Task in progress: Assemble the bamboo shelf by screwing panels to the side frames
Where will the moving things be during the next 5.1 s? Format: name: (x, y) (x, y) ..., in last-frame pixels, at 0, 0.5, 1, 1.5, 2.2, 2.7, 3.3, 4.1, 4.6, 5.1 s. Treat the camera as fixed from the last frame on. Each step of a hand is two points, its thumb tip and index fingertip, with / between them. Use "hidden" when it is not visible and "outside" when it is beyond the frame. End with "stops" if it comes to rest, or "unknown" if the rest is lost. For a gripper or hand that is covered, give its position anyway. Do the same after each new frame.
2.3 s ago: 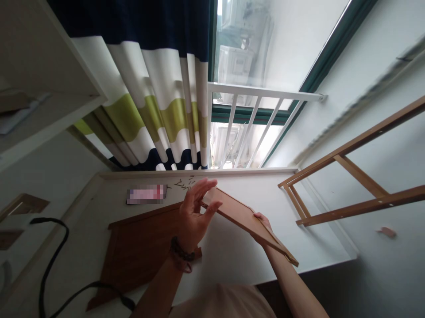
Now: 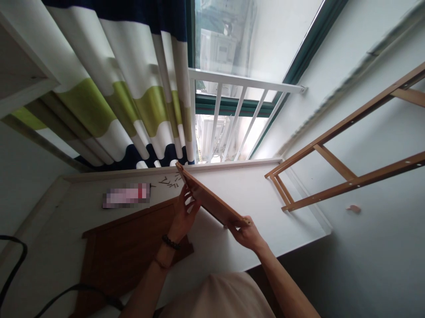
bamboo shelf panel: (211, 201) (235, 209) (232, 207) (238, 189) (223, 180) (220, 183) (218, 187) (219, 189) (217, 189) (223, 174)
small dark screw: hidden hidden hidden hidden (214, 200) (223, 205) (216, 211) (218, 214) (215, 213) (184, 195)
left hand: (197, 200)/(185, 184) (199, 209)/(204, 201) (194, 199)/(196, 192) (172, 190)/(172, 187) (207, 204)/(212, 199) (219, 212)/(226, 210) (216, 216)/(213, 214) (214, 218)/(217, 215) (212, 217)/(214, 215) (185, 196)/(185, 197)
right hand: (230, 223)/(225, 224) (249, 213)/(245, 209) (242, 213)/(238, 209) (243, 206)/(241, 196) (236, 206)/(232, 188) (235, 207)/(228, 189) (235, 212)/(225, 191) (235, 214)/(225, 193) (235, 214)/(224, 193) (240, 200)/(234, 186)

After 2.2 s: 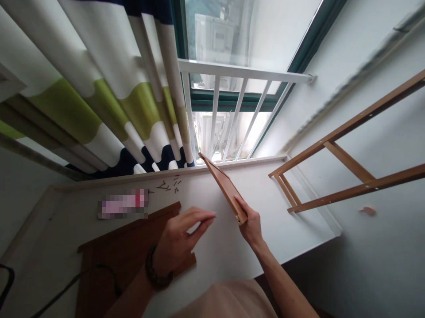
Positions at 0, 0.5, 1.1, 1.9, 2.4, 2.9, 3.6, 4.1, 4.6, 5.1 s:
bamboo shelf panel: (224, 187) (222, 191) (220, 196) (220, 197) (219, 198) (225, 181) (257, 199) (311, 203) (399, 228) (417, 240)
ladder-like bamboo side frame: (359, 155) (359, 155) (359, 155) (359, 155) (359, 155) (359, 155) (359, 155) (359, 155) (359, 155) outside
small dark screw: (215, 216) (226, 225) (219, 231) (220, 234) (218, 233) (184, 204) (190, 197) stops
left hand: (208, 222)/(213, 216) (222, 235)/(230, 231) (219, 238)/(215, 234) (216, 239)/(220, 237) (214, 237)/(216, 237) (184, 207)/(184, 206) (190, 200)/(191, 199) (222, 200)/(223, 198) (312, 198)/(314, 192) (407, 178)/(406, 167)
right hand: (240, 216)/(236, 196) (239, 217)/(231, 198) (239, 222)/(227, 200) (239, 224)/(227, 202) (239, 225)/(227, 202) (244, 209)/(238, 194) (271, 205)/(267, 202) (325, 218)/(315, 217) outside/(419, 243) outside

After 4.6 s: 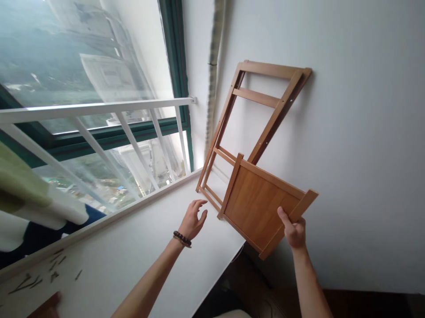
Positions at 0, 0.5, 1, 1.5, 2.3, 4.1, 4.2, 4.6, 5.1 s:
bamboo shelf panel: (262, 206) (278, 207) (279, 211) (249, 209) (213, 218) (194, 212) (193, 213) (189, 218) (180, 226)
ladder-like bamboo side frame: (242, 128) (243, 129) (240, 126) (190, 113) (153, 133) (61, 148) (40, 151) (18, 156) (27, 155)
left hand: (205, 210)/(208, 202) (252, 165)/(251, 156) (247, 163)/(244, 159) (201, 179)/(199, 174) (171, 206)/(175, 205) (122, 221)/(128, 223) (113, 227)/(120, 228) (113, 230)/(118, 233) (113, 238)/(117, 241)
right hand: (278, 210)/(275, 211) (296, 206)/(292, 207) (296, 206)/(290, 208) (265, 205)/(260, 208) (235, 204)/(233, 202) (214, 205)/(214, 203) unknown

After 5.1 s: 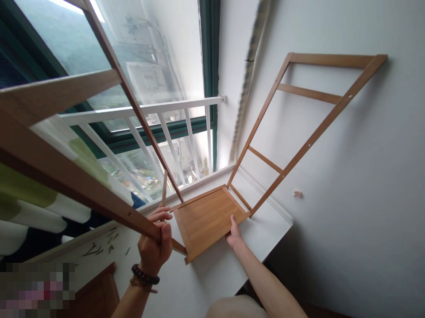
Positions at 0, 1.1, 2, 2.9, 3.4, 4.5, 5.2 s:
bamboo shelf panel: (209, 221) (211, 221) (186, 241) (207, 226) (202, 226) (209, 225) (205, 221)
ladder-like bamboo side frame: (110, 150) (230, 153) (236, 157) (220, 150) (233, 151) (252, 154) (195, 137)
left hand: (167, 226)/(170, 230) (187, 238)/(187, 241) (187, 245)/(187, 249) (177, 249)/(176, 257) (183, 251)/(185, 257) (192, 249)/(193, 249) (191, 247)/(194, 242)
right hand: (232, 215)/(227, 216) (222, 233)/(223, 242) (192, 258)/(188, 233) (213, 238)/(215, 240) (211, 242)/(214, 239) (217, 238)/(219, 237) (215, 233)/(214, 235)

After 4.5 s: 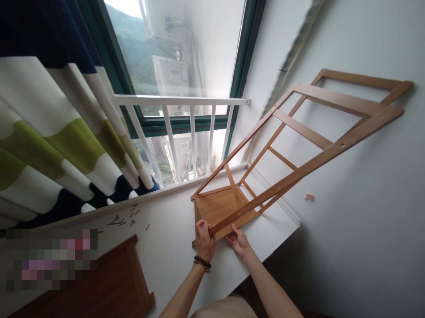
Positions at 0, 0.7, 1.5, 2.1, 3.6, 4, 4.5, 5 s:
bamboo shelf panel: (224, 213) (222, 208) (216, 210) (216, 210) (221, 209) stops
ladder-like bamboo side frame: (276, 152) (226, 129) (244, 130) (246, 131) (266, 144) (253, 136) (266, 147) (251, 132)
right hand: (232, 225)/(232, 225) (231, 219)/(229, 222) (216, 227)/(213, 210) (221, 225)/(218, 211) (230, 221)/(229, 225) (230, 222)/(229, 228) (227, 242)/(222, 224) (226, 231)/(220, 213)

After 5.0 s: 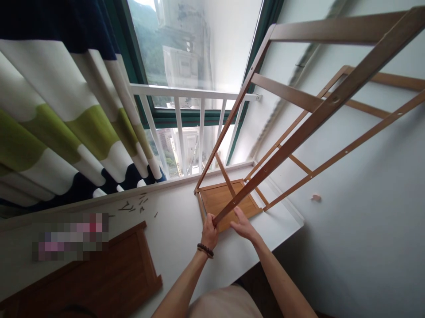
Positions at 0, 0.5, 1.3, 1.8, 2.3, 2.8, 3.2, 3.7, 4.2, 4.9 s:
ladder-like bamboo side frame: (262, 128) (269, 134) (264, 125) (263, 124) (257, 123) (267, 124) (264, 121) (263, 119) (257, 115) (246, 114)
small dark screw: (156, 215) (156, 215) hidden hidden hidden (142, 216) (198, 231) (209, 232) stops
left hand: (216, 220)/(216, 222) (220, 219)/(217, 221) (157, 218)/(153, 218) (157, 216)/(150, 214) (147, 216)/(139, 218) (144, 212)/(142, 217) (198, 229)/(197, 232) (209, 234)/(207, 233) (208, 232)/(208, 234) (210, 232)/(210, 229)
right hand: (231, 224)/(226, 207) (233, 197)/(230, 201) (231, 194)/(232, 204) (231, 194)/(232, 204) (230, 195)/(232, 205) (230, 194)/(233, 204) (228, 196)/(229, 202) (227, 197)/(227, 200) (227, 198)/(227, 201) (223, 204)/(222, 204)

